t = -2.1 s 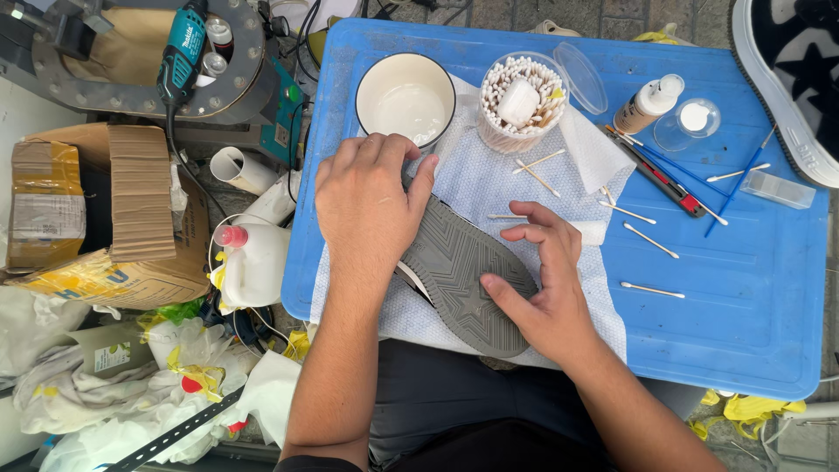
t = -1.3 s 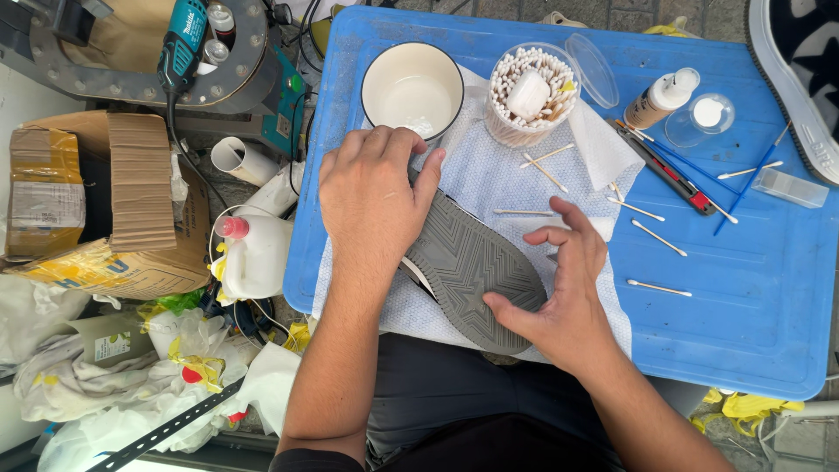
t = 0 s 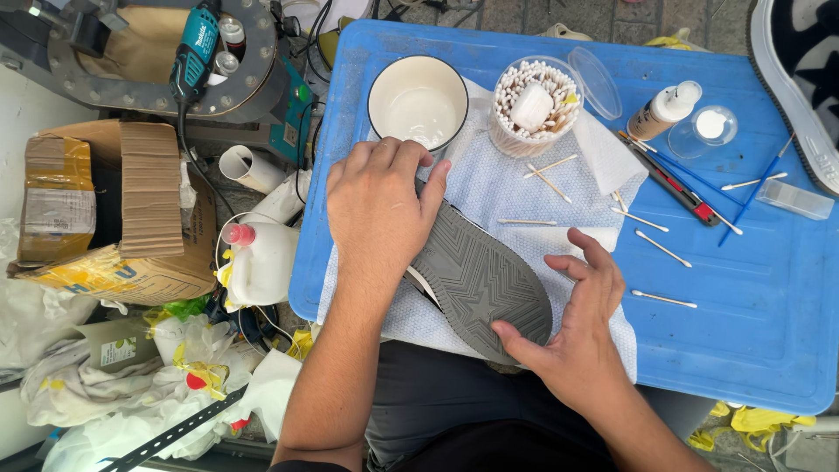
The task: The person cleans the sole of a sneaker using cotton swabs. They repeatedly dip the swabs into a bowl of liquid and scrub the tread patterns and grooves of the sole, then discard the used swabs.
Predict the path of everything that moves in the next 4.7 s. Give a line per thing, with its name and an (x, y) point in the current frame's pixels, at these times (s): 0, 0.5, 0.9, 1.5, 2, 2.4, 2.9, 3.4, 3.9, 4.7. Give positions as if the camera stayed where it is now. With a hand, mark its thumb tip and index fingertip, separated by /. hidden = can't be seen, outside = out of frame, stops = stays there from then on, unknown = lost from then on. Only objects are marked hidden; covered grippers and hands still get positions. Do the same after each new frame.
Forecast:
sneaker with gray sole: (454, 261) (453, 261) (450, 261) (451, 257) (452, 255) (458, 255) (450, 265) (444, 259) (444, 258) (439, 252)
left hand: (445, 167)/(422, 165) (446, 166)/(422, 164) (447, 166)/(423, 164) (447, 164)/(422, 162) (447, 164)/(422, 162) (452, 161)/(428, 160) (448, 172)/(425, 170) (442, 165)/(419, 164) (444, 165)/(419, 162) (525, 400)/(514, 334)
right hand: (495, 330)/(554, 258) (496, 317)/(543, 246) (493, 320)/(538, 240) (482, 299)/(529, 233) (480, 309)/(524, 235) (484, 312)/(535, 231) (489, 321)/(544, 241) (471, 296)/(539, 221) (468, 358)/(468, 315) (540, 293)/(543, 277)

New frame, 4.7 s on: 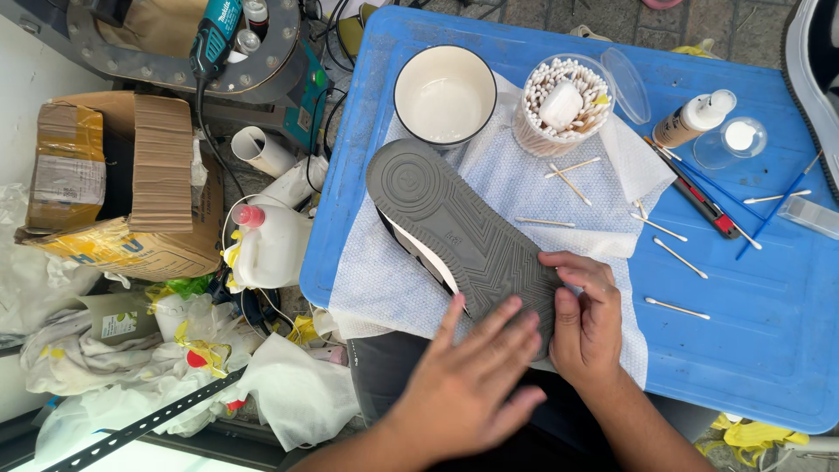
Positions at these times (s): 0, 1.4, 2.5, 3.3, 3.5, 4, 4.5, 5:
left hand: (539, 396)/(532, 329) (527, 317)/(508, 247) (528, 318)/(520, 290) (521, 317)/(511, 255) (525, 320)/(507, 246) (526, 322)/(504, 240) (526, 319)/(508, 241) (510, 341)/(518, 285)
right hand: (560, 290)/(565, 274) (544, 301)/(530, 277) (547, 297)/(537, 257) (525, 309)/(530, 268) (542, 316)/(532, 289) (554, 335)/(522, 272) (552, 342)/(520, 293) (564, 312)/(533, 270)

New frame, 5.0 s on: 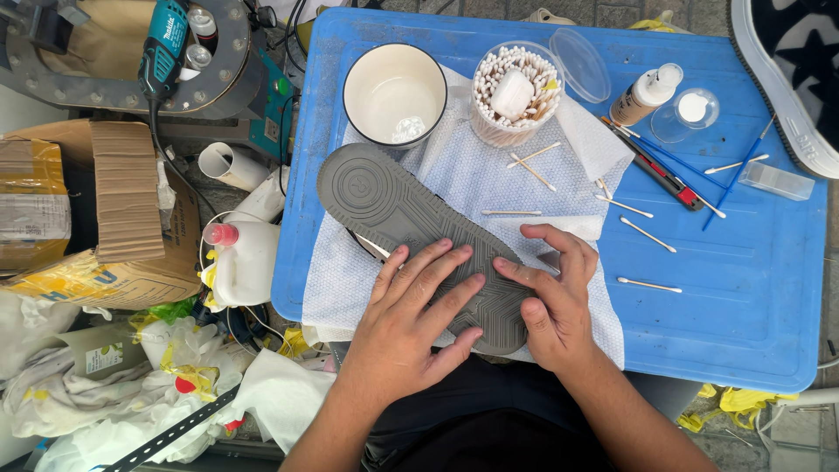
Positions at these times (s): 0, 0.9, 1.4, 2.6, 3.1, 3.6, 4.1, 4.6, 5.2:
sneaker with gray sole: (421, 243) (441, 243) (433, 243) (423, 239) stops
small gray pointed blade: (549, 258) (568, 264) (568, 283) hidden hidden (509, 309) (509, 313) (494, 311) (497, 311)
left hand: (479, 338)/(481, 282) (486, 335)/(472, 305) (484, 315)/(469, 298) (472, 298)/(466, 287) (471, 296)/(467, 285) (488, 322)/(477, 295) (478, 298)/(475, 281) (459, 287)/(462, 276) (462, 289)/(464, 280)
right hand: (525, 305)/(497, 264) (576, 286)/(586, 264) (565, 290)/(573, 278) (497, 314)/(517, 317) (497, 313)/(520, 314) (506, 306)/(525, 315) (512, 322)/(527, 317) (500, 323)/(501, 318) (496, 325)/(523, 330)

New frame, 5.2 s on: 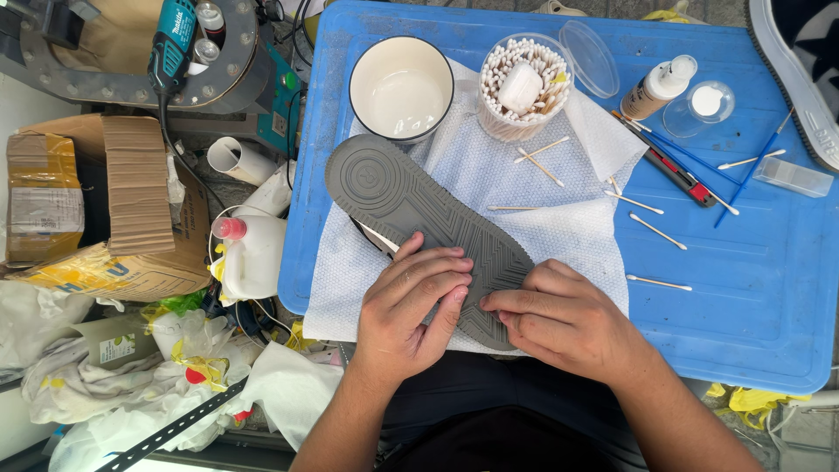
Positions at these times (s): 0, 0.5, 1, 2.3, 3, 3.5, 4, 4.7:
small gray pointed blade: (502, 311) (505, 311) hidden hidden (510, 312) (523, 292) (479, 285) (489, 292)
left hand: (466, 288)/(469, 279) (482, 310)/(478, 296) (470, 281)/(463, 275) (451, 313)/(434, 313) (466, 313)/(457, 296) (432, 343)/(425, 324) (445, 293)/(438, 275) (422, 310)/(420, 254)
right hand: (500, 325)/(528, 330) (506, 316)/(529, 321) (499, 328)/(505, 321) (494, 316)/(511, 327) (515, 325)/(528, 322) (532, 305)/(544, 293) (483, 297)/(491, 292) (469, 303)/(482, 300)

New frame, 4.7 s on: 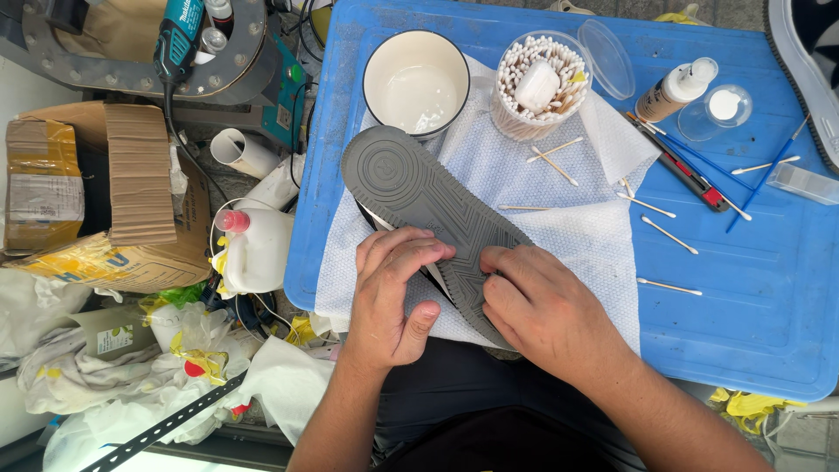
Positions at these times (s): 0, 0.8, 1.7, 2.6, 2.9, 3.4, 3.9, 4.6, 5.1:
small gray pointed blade: (503, 290) (515, 299) (553, 297) (558, 293) (559, 293) (560, 296) hidden hidden hidden
left hand: (439, 305)/(437, 248) (487, 304)/(474, 288) (462, 272)/(457, 245) (474, 278)/(466, 243) (473, 273)/(460, 240) (476, 279)/(473, 253) (474, 279)/(464, 244) (483, 282)/(482, 267) (500, 296)/(472, 271)
right hand: (483, 300)/(498, 297) (520, 310)/(529, 304) (555, 303)/(560, 298) (560, 300)/(564, 294) (562, 300)/(567, 293) (563, 302)/(566, 296) stops

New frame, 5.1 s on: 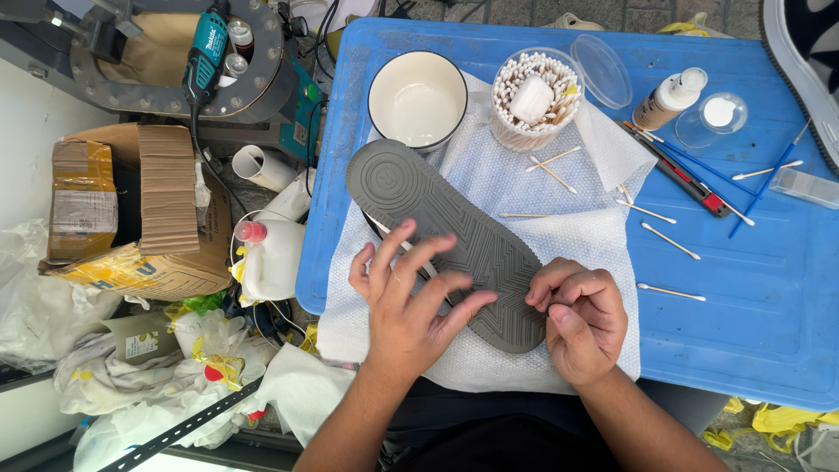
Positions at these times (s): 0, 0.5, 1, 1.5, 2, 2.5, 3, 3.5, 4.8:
small gray pointed blade: hidden hidden hidden hidden (613, 243) (665, 246) (665, 246) hidden hidden
wooden cotton swab: hidden hidden hidden hidden hidden hidden (545, 115) hidden (505, 251)
left hand: (495, 299)/(467, 274) (485, 313)/(461, 259) (500, 288)/(471, 288) (504, 299)/(474, 289) (511, 302)/(464, 309) (511, 301)/(493, 263) (321, 115)/(351, 120) (324, 162)/(378, 143) (355, 177)/(378, 136)
right hand: (560, 306)/(564, 303) (561, 303)/(565, 297) (562, 305)/(566, 298) (554, 302)/(561, 296) (606, 259)/(642, 229) (691, 218)/(697, 206) (557, 111)/(572, 111) (487, 70)/(498, 61) (532, 245)/(549, 242)

